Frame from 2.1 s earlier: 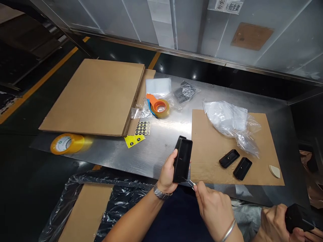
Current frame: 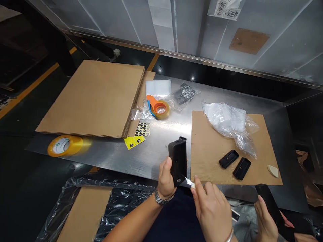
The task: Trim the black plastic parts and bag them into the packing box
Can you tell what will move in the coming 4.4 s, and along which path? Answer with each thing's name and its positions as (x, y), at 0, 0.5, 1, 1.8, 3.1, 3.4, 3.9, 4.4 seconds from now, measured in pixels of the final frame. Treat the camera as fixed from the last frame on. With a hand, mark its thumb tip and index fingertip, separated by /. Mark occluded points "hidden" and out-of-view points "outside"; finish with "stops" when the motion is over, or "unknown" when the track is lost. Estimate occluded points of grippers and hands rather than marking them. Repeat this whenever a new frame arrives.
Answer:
black plastic shell: (178, 162) (180, 160) (186, 165) (190, 183) (170, 150) (171, 148) (169, 151) (169, 151)
black plastic shell: (182, 140) (182, 140) (182, 140) (182, 140) (181, 149) (186, 156) (188, 180) (191, 189)
slim utility knife: (191, 183) (205, 176) (208, 169) (223, 171) (188, 147) (197, 157) (220, 170) (224, 176)
left hand: (170, 156)/(182, 155) (177, 151)/(186, 154) (183, 154)/(192, 159) (190, 166)/(202, 183) (169, 147)/(167, 142) (174, 148)/(172, 141) (186, 163)/(197, 180) (189, 169)/(199, 188)
right hand: (193, 189)/(194, 177) (198, 176)/(195, 178) (200, 166)/(200, 178) (207, 169)/(204, 167) (185, 145)/(186, 148) (192, 154)/(192, 160) (205, 170)/(203, 161) (206, 175)/(206, 175)

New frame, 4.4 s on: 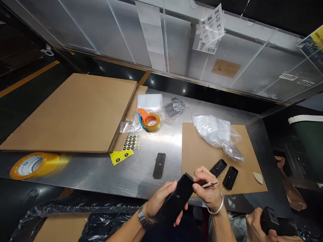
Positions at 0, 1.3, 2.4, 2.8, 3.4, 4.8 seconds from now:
black plastic shell: (177, 200) (176, 162) (188, 154) (188, 144) (179, 167) (162, 180)
slim utility knife: (208, 185) (223, 179) (205, 175) stops
beige wedge-shaped rubbing pad: (258, 177) (258, 177) (256, 161) (255, 155) (185, 178) (187, 173)
left hand: (177, 181)/(187, 200) (172, 164)/(171, 155) (182, 158)/(182, 154) (189, 160)/(191, 147) (187, 184)/(186, 186) (174, 159)/(182, 169)
right hand: (193, 186)/(194, 185) (218, 176)/(218, 177) unknown

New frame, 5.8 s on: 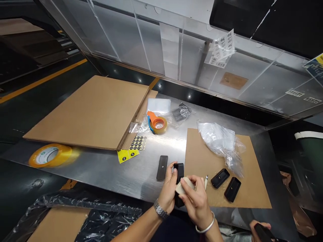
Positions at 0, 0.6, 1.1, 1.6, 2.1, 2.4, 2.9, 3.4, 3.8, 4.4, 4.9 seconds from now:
black plastic shell: (162, 168) (162, 168) (162, 162) (167, 170) (177, 185) (179, 190) (178, 191) (177, 195) (179, 179) (181, 179) (175, 182)
black plastic shell: (179, 180) (176, 167) stops
beige wedge-shaped rubbing pad: (184, 186) (198, 169) (193, 175) (190, 176) (189, 194) (192, 194) (185, 191) (190, 175) (176, 193) (176, 201) (175, 196)
left hand: (176, 168)/(177, 163) (179, 171)/(174, 160) (166, 163)/(158, 159) (169, 172)/(168, 160) (181, 193)/(186, 175) (184, 202)/(189, 177) (177, 183)/(184, 186) (179, 175)/(192, 183) (174, 169)/(185, 170) (178, 174)/(187, 174) (176, 173)/(183, 176)
right hand: (184, 195)/(181, 180) (198, 170)/(202, 163) (193, 177)/(196, 168) (189, 180)/(191, 169) (189, 196)/(190, 179) (191, 197)/(190, 180) (184, 197)/(187, 182) (192, 181)/(192, 168) (176, 200)/(173, 184) (178, 209)/(177, 191) (178, 205)/(177, 191)

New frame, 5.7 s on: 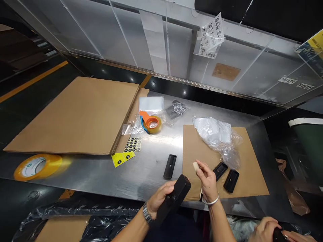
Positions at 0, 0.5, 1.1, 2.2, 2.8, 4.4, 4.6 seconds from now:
black plastic shell: (173, 198) (175, 183) (173, 178) (180, 188) (185, 196) (184, 174) (183, 173)
beige wedge-shaped rubbing pad: (196, 167) (205, 162) (207, 162) stops
left hand: (177, 188)/(187, 184) (176, 187)/(178, 168) (176, 187)/(177, 168) (176, 179)/(179, 175) (183, 213)/(188, 183) (183, 177)/(182, 168) (182, 179)/(181, 168)
right hand: (198, 170)/(196, 161) (205, 163)/(208, 158) (205, 161)/(210, 157) (191, 169)/(188, 165) (197, 210)/(194, 171) unknown

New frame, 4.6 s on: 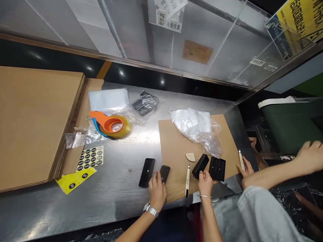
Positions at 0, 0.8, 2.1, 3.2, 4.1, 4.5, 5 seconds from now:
black plastic shell: (164, 175) (160, 184) stops
black plastic shell: (200, 166) (178, 198) (177, 207) (176, 225) (178, 224) (180, 222) (177, 204)
left hand: (163, 183)/(160, 171) (174, 181)/(183, 172) (171, 184)/(188, 185) (174, 195)/(187, 190) (175, 195)/(186, 188) (179, 204)/(188, 193) (182, 202)/(184, 181)
right hand: (203, 168)/(202, 168) (183, 213)/(183, 202) (191, 215)/(182, 208) (193, 187)/(187, 193) (189, 213)/(185, 212) (196, 200)/(190, 195) (191, 198)/(193, 182)

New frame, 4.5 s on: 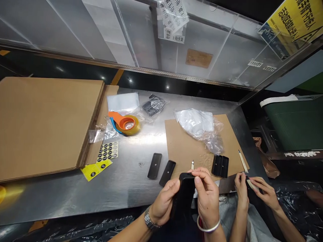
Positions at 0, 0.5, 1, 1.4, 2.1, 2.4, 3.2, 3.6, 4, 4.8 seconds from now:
black plastic shell: (184, 196) (182, 184) (190, 183) (190, 183) (191, 183) (190, 183) (190, 182) (189, 185) (188, 185) (188, 182)
left hand: (183, 181)/(191, 174) (185, 180)/(187, 166) (181, 183)/(183, 169) (183, 196)/(190, 176) (183, 203)/(191, 176) (186, 199)/(190, 175) (191, 193)/(190, 176) (183, 179)/(186, 183) (178, 179)/(181, 185) (185, 192)/(187, 173)
right hand: (197, 179)/(192, 175) (193, 179)/(195, 167) (201, 173)/(195, 165) (197, 174)/(197, 166) (196, 176)/(198, 164) (197, 176)/(200, 164) (197, 174)/(196, 166) (197, 173)/(194, 168) (196, 174)/(194, 167) (195, 181)/(199, 166)

